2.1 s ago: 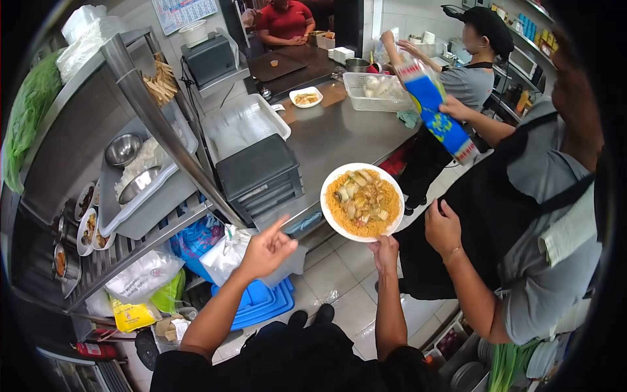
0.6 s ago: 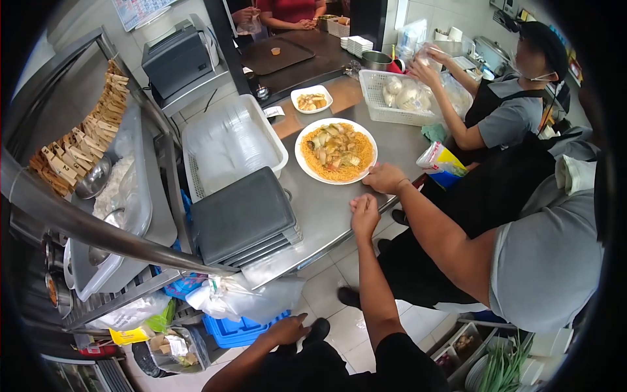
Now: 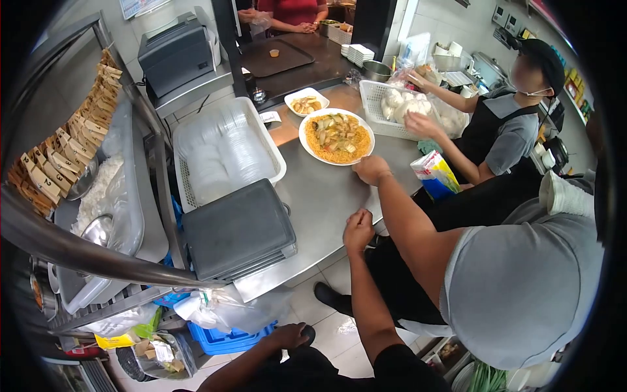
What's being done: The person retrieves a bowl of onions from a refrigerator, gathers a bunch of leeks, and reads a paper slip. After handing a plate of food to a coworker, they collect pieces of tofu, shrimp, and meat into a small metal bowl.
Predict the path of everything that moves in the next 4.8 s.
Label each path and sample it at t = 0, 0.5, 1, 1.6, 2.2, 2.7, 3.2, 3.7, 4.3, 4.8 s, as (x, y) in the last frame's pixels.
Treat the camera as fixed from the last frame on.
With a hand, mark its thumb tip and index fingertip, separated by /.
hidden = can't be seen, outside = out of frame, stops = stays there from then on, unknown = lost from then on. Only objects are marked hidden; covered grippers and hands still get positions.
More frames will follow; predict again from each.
left hand: (309, 337)/(303, 321) (305, 340)/(305, 329) (304, 349)/(299, 338) (278, 333)/(308, 340) (290, 361)/(302, 371) outside unknown
right hand: (360, 210)/(358, 210) (368, 27)/(376, 21) (296, 244)/(296, 242) (285, 322)/(282, 318) (292, 391)/(304, 383) outside unknown

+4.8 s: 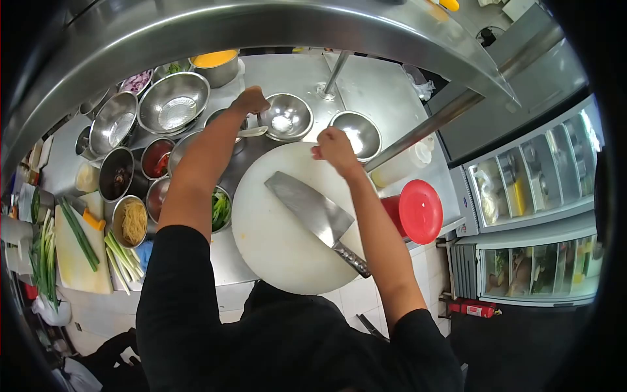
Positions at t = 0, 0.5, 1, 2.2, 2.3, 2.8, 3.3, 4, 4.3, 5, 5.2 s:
small steel bowl: (285, 116) (290, 114) (291, 96) (463, 271) (466, 262) (472, 208) (463, 180) (458, 168) (460, 145) (474, 147) (477, 154)
glass refrigerator door: (534, 171) (534, 171) (534, 171) (534, 171) (534, 171) (534, 171) (532, 167) (538, 164) (543, 161) (558, 181) (557, 166)
left hand: (261, 102)/(256, 102) (270, 98)/(260, 103) (255, 88)/(249, 95) (463, 273)/(460, 275) (466, 262)/(463, 264) (474, 212)/(471, 212) (468, 184)/(462, 182) (462, 173)/(456, 171) (461, 147)/(458, 148) (475, 142)/(474, 148) (479, 148)/(476, 152)
right hand: (317, 137)/(315, 140) (333, 154)/(330, 157) (373, 230)/(370, 223) (418, 348)/(416, 352) (444, 317)/(440, 321) (479, 198)/(478, 199) (485, 153)/(485, 150) (486, 151)/(486, 147) (482, 155)/(481, 155) (481, 173)/(481, 176) (485, 180)/(484, 185)

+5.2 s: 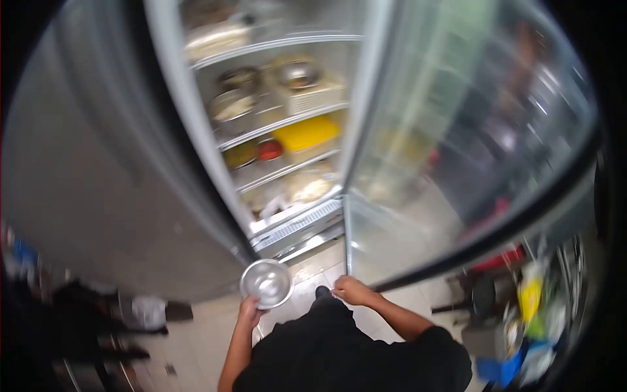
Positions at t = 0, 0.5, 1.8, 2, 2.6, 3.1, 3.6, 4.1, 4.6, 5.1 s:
small steel bowl: (266, 283) (270, 259) (259, 208) (263, 203) (254, 214) (257, 211) (251, 175) (255, 172) (249, 179) (251, 186)
white tofu piece: hidden hidden (252, 127) (262, 192) (257, 216) (259, 212) (253, 178) (255, 176) hidden hidden
white tofu piece: hidden hidden hidden hidden hidden hidden (216, 99) (250, 137) (254, 185) (254, 190)
left hand: (259, 292)/(264, 287) (259, 271)/(261, 266) (239, 213)/(248, 212) (241, 208)/(253, 207) (232, 221)/(238, 218) (237, 218)/(242, 217) (229, 180)/(238, 178) (230, 174)/(245, 173) (224, 184)/(240, 181) (226, 192)/(237, 191)
right hand: (333, 290)/(339, 290) (251, 114)/(252, 108) (254, 119)/(252, 121) (261, 186)/(258, 184) (227, 120)/(219, 117) (228, 123)/(224, 119) (219, 104)/(220, 102) (264, 143)/(242, 138) (251, 161)/(240, 158) (249, 113)/(225, 116)

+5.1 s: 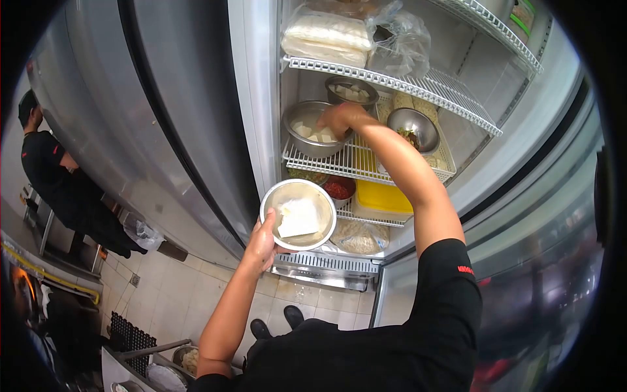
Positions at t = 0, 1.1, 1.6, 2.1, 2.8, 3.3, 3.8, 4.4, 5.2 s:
small steel bowl: (298, 215) (298, 218) (297, 205) (301, 196) (287, 213) (282, 230) (275, 249) (214, 311) (136, 373)
white tofu piece: (299, 220) (299, 223) (298, 209) (303, 204) (288, 222) (284, 239) (278, 257) (217, 319) hidden
white tofu piece: hidden hidden (329, 128) (320, 155) (289, 194) (282, 213) (273, 232) (203, 301) hidden
white tofu piece: hidden hidden hidden hidden hidden (310, 125) (295, 206) (217, 304) hidden
left hand: (269, 207)/(283, 209) (273, 210)/(286, 212) (271, 197)/(287, 199) (274, 185)/(293, 188) (258, 210)/(271, 206) (254, 229)/(263, 224) (248, 249)/(255, 244) (195, 326)/(198, 314) outside
right hand: (345, 136)/(320, 122) (331, 142)/(321, 132) (331, 136)/(326, 123) (319, 157)/(316, 151) (312, 130)/(298, 119) (312, 130)/(310, 118) (294, 203)/(290, 198) (218, 287)/(221, 283) (127, 358)/(133, 358)

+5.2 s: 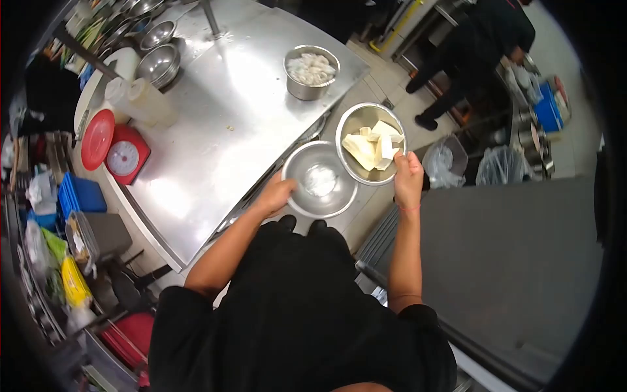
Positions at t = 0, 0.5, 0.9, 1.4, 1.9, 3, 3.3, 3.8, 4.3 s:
small steel bowl: (370, 143) (268, 118) (238, 71) (238, 71) (238, 71) (238, 71) (238, 71) hidden hidden
small steel bowl: (319, 179) (191, 270) (148, 342) (182, 386) (226, 373) (392, 376) (364, 333) (343, 202) (330, 196)
glass refrigerator door: outside outside outside outside outside (371, 363) (351, 358) hidden hidden
left hand: (293, 185)/(299, 170) (185, 289)/(182, 280) (160, 347)/(158, 342) (188, 382)/(182, 378) (236, 369)/(230, 366) (395, 364)/(388, 364) (375, 322)/(372, 322) (352, 209)/(347, 210) (340, 202)/(333, 205)
right hand: (398, 150)/(396, 162) (292, 111)/(298, 120) (268, 136)/(275, 137) (257, 186)/(260, 184) (289, 179)/(284, 176) (325, 182)/(323, 181) (312, 160)/(310, 155) (295, 155)/(291, 142) (292, 149)/(287, 145)

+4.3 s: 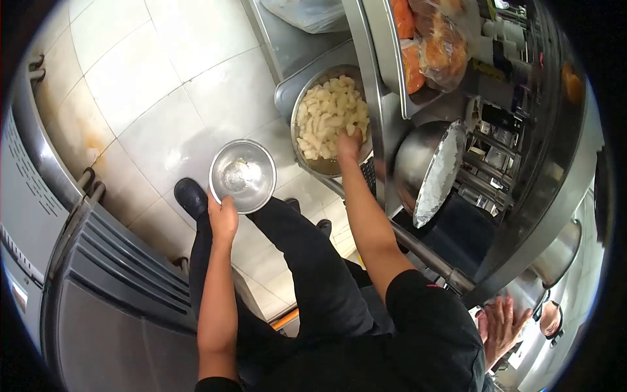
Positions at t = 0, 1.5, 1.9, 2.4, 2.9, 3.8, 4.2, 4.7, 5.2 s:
small steel bowl: (243, 176) (244, 165) (248, 165) (276, 149) (256, 158) (263, 164) (273, 159) (281, 148) (261, 144)
handful of pale meat pieces: hidden hidden (331, 110) (290, 146) (249, 154) (256, 160) (266, 154) (272, 144) (252, 140)
handful of pale meat pieces: hidden hidden hidden hidden hidden (309, 135) (313, 139) (291, 147) (273, 143)
left hand: (227, 197)/(220, 178) (228, 184)/(222, 165) (234, 181)/(227, 162) (256, 148)/(250, 140) (236, 157)/(234, 151) (244, 163)/(243, 157) (255, 157)/(251, 148) (261, 141)/(258, 136) (237, 141)/(240, 139)
right hand: (341, 127)/(348, 121) (323, 100)/(333, 96) (325, 104)/(336, 100) (334, 131)/(323, 129) (350, 123)/(352, 132) (307, 140)/(315, 127) (311, 139)/(316, 134) (340, 109)/(347, 103) (337, 103)/(345, 95)

